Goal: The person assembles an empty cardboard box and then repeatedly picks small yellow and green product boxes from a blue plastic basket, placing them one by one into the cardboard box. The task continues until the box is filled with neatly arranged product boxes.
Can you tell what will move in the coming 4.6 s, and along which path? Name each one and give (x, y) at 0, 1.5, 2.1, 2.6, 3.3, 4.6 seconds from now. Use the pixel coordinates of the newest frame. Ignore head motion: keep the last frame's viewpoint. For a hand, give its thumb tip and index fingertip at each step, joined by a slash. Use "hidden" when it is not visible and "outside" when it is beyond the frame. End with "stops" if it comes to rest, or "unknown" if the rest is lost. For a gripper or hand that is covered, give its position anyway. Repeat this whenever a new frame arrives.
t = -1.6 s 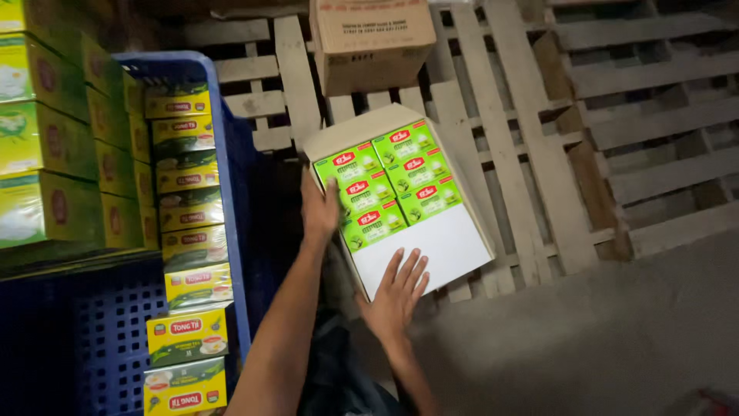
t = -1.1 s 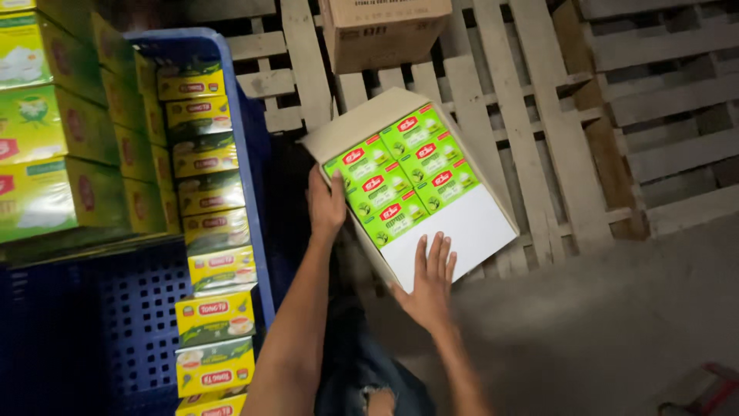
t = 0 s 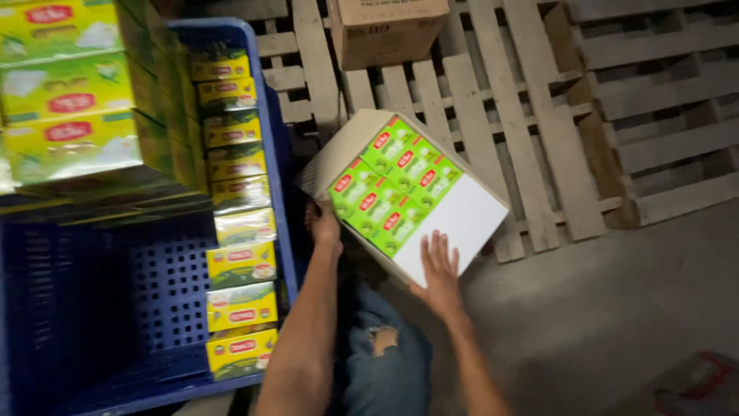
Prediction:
white carton of green tea packs: (410, 202) (418, 213) (424, 216) (423, 216) (424, 214) (426, 210)
left hand: (323, 191)/(312, 196) (355, 231)/(331, 207) (361, 230)/(327, 206) (363, 221)/(334, 200) (360, 170)/(341, 190) (424, 253)/(413, 211)
right hand: (411, 284)/(423, 236) (422, 293)/(468, 254) (435, 300)/(472, 300) (463, 300)/(475, 288) (470, 282)/(478, 285) (504, 201)/(506, 209)

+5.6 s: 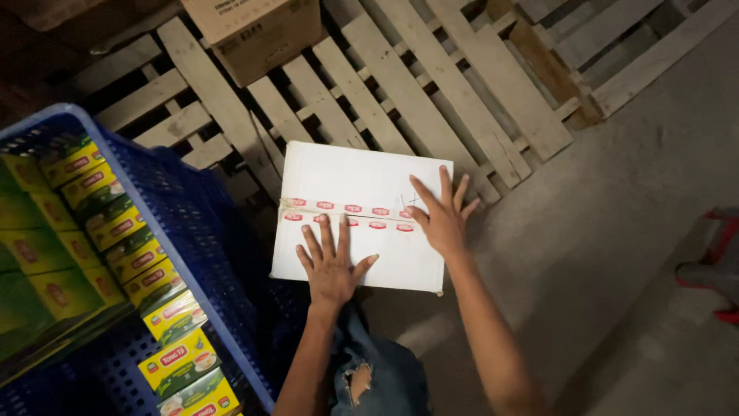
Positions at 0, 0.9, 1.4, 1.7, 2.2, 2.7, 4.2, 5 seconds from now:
white carton of green tea packs: (363, 217) (363, 216) (330, 193) (319, 203) stops
left hand: (377, 259)/(344, 219) (372, 265)/(333, 227) (307, 208)/(282, 164) (310, 205)/(293, 173) (353, 226)/(332, 190) (337, 212)/(326, 188) (311, 164)/(306, 139) (334, 273)/(327, 246)
right hand: (410, 211)/(412, 181) (401, 213)/(416, 158) (375, 214)/(413, 184) (364, 235)/(401, 207) (365, 238)/(400, 193) (361, 234)/(358, 202) (320, 214)/(316, 185) (349, 263)/(342, 245)

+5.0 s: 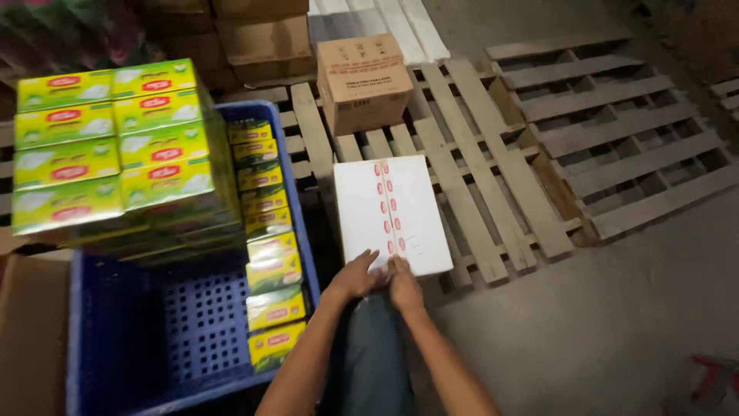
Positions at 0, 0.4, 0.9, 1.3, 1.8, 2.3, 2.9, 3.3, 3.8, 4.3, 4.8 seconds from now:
large brown cardboard box: (32, 335) (32, 335) (32, 335) (32, 335) (32, 335) (36, 311) (60, 287) (63, 284) outside outside outside
left hand: (383, 272)/(380, 253) (327, 325)/(332, 295) (190, 389)/(191, 372) (184, 387)/(189, 365) outside outside outside outside outside outside outside
right hand: (394, 271)/(390, 258) (389, 268)/(388, 255) (287, 287)/(283, 281) (308, 287)/(301, 282) (295, 275)/(290, 268) (2, 350)/(31, 293) (46, 360)/(38, 294) (45, 374)/(74, 310) outside outside outside

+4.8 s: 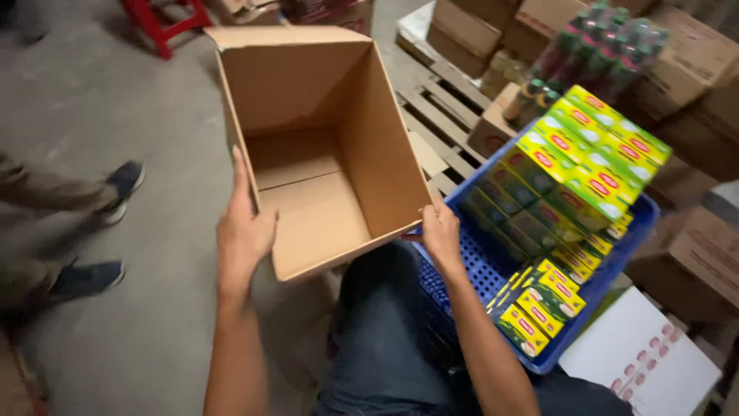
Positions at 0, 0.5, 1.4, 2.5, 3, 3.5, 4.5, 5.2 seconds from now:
large brown cardboard box: (321, 153) (372, 199) (562, 302) outside outside outside outside (405, 229)
left hand: (271, 217)/(238, 151) (319, 226)/(310, 156) (470, 358)/(482, 277) outside (705, 335)/outside (708, 339)/outside (705, 339)/(672, 301) (245, 333)/(254, 277)
right hand: (419, 206)/(413, 200) (497, 223)/(493, 249) outside outside outside outside outside (508, 364)/(526, 320)

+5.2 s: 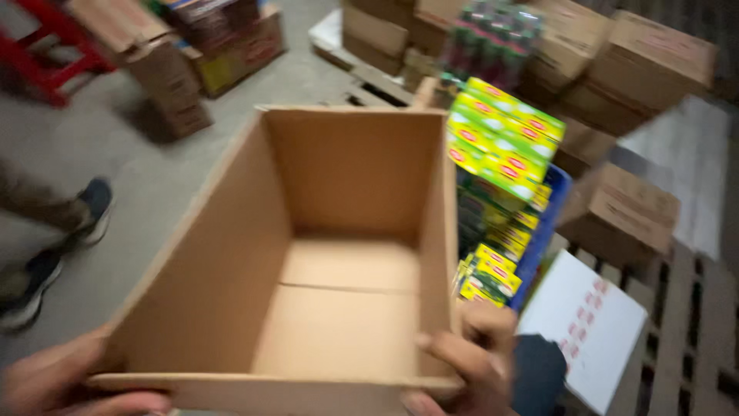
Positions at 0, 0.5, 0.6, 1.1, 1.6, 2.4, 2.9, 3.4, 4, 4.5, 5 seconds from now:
large brown cardboard box: (318, 260) (145, 214) (133, 218) (164, 262) (161, 242) (315, 214) (317, 242) (300, 222) (280, 199) stops
smaller beige carton with open flaps: (322, 189) (322, 189) (322, 189) (320, 211) (342, 172) (332, 99) (283, 130) (281, 155) (466, 272) (689, 315) (652, 324)
left hand: (162, 412)/(166, 346) (139, 290)/(100, 313) (151, 284)/(121, 305) (169, 291)/(149, 317) (190, 277)/(170, 299) (286, 253)/(271, 257) (294, 254)/(276, 250) (219, 259)/(209, 262) (397, 318)/(375, 251) (599, 320)/(618, 271) (586, 315)/(613, 291)
right hand: (413, 390)/(428, 338) (291, 213)/(294, 208) (298, 223)/(301, 215) (301, 260)/(310, 251) (359, 192)/(351, 186) (359, 144)/(352, 133) (336, 172)/(326, 166) (359, 217)/(346, 210) (518, 415)/(513, 406) outside (622, 408)/(622, 391)

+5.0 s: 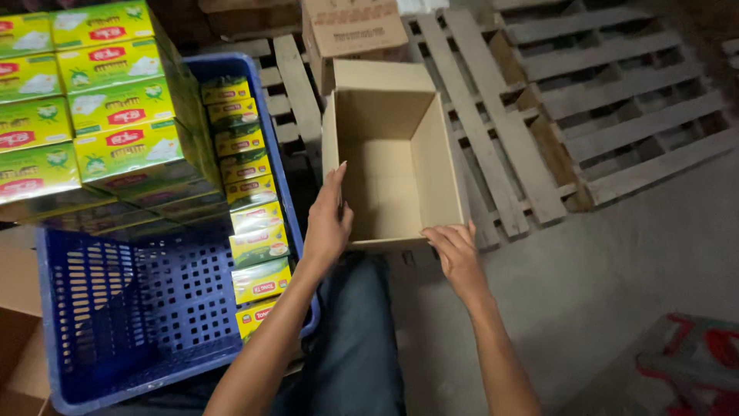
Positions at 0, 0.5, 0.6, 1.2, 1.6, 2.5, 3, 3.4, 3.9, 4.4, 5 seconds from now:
small yellow and green tea box: (259, 245) (259, 245) (259, 245) (259, 245) (259, 245) (259, 245) (259, 245) (259, 245) (260, 246) (268, 242) (375, 154)
left hand: (344, 205)/(342, 162) (350, 208)/(349, 167) (351, 203)/(349, 164) (373, 198)/(357, 161) (381, 211)/(364, 170) (207, 373)/(204, 356) (207, 370)/(205, 363) (211, 373)/(209, 356) (181, 335)/(181, 317) (190, 337)/(191, 321) (238, 297)/(240, 280)
right hand: (432, 244)/(422, 232) (417, 253)/(418, 217) (415, 252)/(414, 218) (439, 277)/(419, 218) (440, 272)/(424, 217) (283, 396)/(261, 365) (281, 386)/(262, 344) (280, 395)/(263, 354) (285, 249)/(267, 230) (290, 254)/(258, 226) (381, 177)/(392, 142)

